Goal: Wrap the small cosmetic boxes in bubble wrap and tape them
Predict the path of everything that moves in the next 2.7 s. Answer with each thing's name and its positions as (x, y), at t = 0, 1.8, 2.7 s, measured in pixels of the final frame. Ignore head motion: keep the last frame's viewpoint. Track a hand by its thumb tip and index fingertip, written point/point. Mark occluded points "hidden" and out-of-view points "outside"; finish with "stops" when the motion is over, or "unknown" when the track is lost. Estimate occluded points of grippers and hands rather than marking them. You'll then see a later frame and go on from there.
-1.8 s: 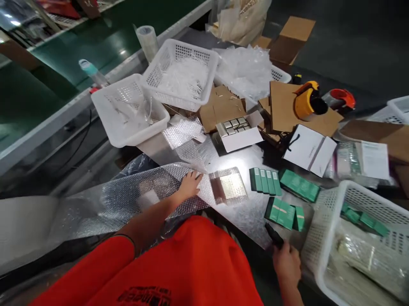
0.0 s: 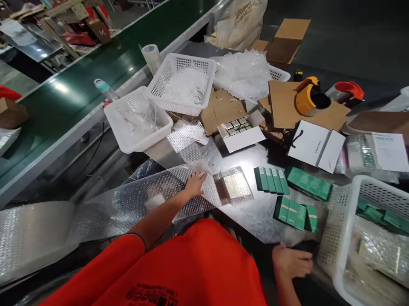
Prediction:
black utility knife: (300, 250) (405, 297) (405, 297)
left hand: (202, 192)/(205, 174) (228, 178)/(226, 185) (239, 192)/(234, 183)
right hand: (283, 242)/(312, 249) (232, 191)/(231, 177) (243, 196)/(245, 194)

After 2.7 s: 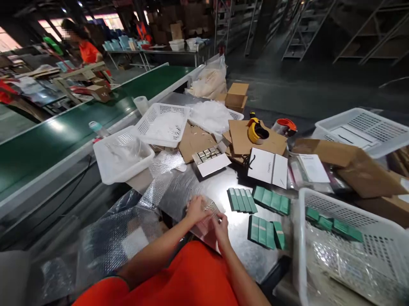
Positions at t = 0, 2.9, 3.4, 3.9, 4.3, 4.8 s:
yellow and black tape dispenser: (257, 130) (257, 130) (257, 130) (255, 129) (220, 223) (213, 221)
shiny gold cosmetic box: (208, 208) (209, 217) (208, 219) (207, 219) (201, 217) (198, 220)
small piece of bubble wrap: (208, 210) (209, 217) (209, 220) (208, 220) (201, 218) (199, 219)
left hand: (210, 213)/(206, 204) (201, 228)/(208, 212) (205, 227)/(210, 215) (207, 226)/(213, 214) (201, 226)/(205, 220) (199, 225)/(203, 223)

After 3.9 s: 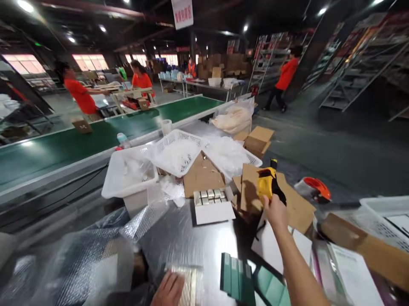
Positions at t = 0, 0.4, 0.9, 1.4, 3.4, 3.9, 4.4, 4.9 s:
yellow and black tape dispenser: (270, 185) outside (178, 297) (174, 304) (184, 293) (180, 257) (179, 288) outside
shiny gold cosmetic box: (184, 286) (177, 279) (172, 281) (174, 278) (192, 242) (185, 233) (190, 239) (193, 239)
small piece of bubble wrap: (185, 286) (177, 279) (172, 280) (174, 278) (193, 242) (185, 233) (190, 239) (193, 239)
left hand: (181, 297)/(193, 282) (173, 294)/(181, 287) (172, 291)/(177, 290) (176, 292)/(179, 252) (180, 254)/(189, 231) (176, 251)/(186, 222) (177, 256)/(188, 221) (183, 259)/(190, 222)
right hand: (265, 199)/(265, 203) outside (180, 295)/outside (175, 303)/outside (181, 299)/outside (181, 263)/(179, 276) (184, 284)/(180, 302) (193, 302)/outside

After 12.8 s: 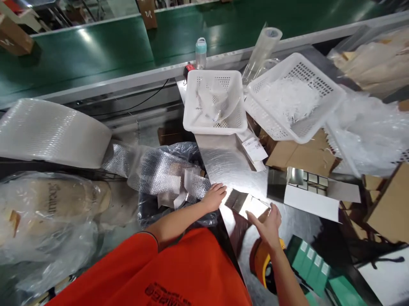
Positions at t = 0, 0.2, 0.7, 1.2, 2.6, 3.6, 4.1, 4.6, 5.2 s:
yellow and black tape dispenser: (265, 262) (265, 262) (265, 262) (265, 262) (300, 247) (313, 228) (318, 241) (320, 274) outside
shiny gold cosmetic box: (254, 208) (249, 209) (249, 207) (241, 201) (264, 224) (264, 220) (282, 234) stops
long bubble wrap strip from a roll: (169, 174) (169, 175) (169, 174) (168, 173) (185, 190) stops
left hand: (221, 201)/(228, 195) (221, 200)/(227, 194) (221, 200)/(228, 195) (221, 200)/(228, 194) (245, 205)/(238, 191) (247, 206)/(237, 192) (286, 201)/(283, 195) (294, 203)/(287, 206) (362, 304)/(369, 305)
right hand: (248, 211)/(269, 201) (239, 216)/(248, 195) (244, 206)/(265, 202) (237, 199)/(257, 198) (294, 259)/(288, 259) (319, 242)/(309, 235) (321, 255)/(313, 253) (332, 301)/(312, 283) outside

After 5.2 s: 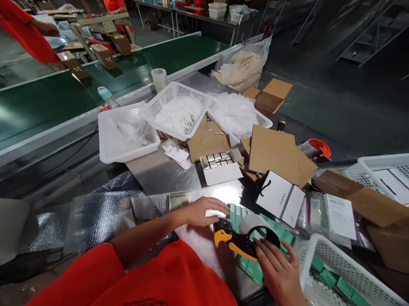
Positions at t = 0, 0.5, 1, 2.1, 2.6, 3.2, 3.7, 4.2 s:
yellow and black tape dispenser: (246, 239) (247, 252) (248, 270) (271, 230) (273, 149) (268, 152) stops
long bubble wrap strip from a roll: (115, 216) (115, 216) (115, 216) (115, 216) (115, 216) (125, 211) (118, 210) (119, 210)
left hand: (224, 221)/(231, 219) (222, 225)/(227, 228) (217, 246)/(224, 248) (203, 223)/(202, 228) (164, 201)/(164, 195) (178, 201)/(176, 200) unknown
right hand: (264, 255)/(251, 249) (262, 268)/(252, 257) (261, 275)/(248, 263) (278, 247)/(272, 237) (270, 155)/(274, 157) (206, 195)/(207, 200) (188, 199)/(189, 202) (193, 200)/(193, 203)

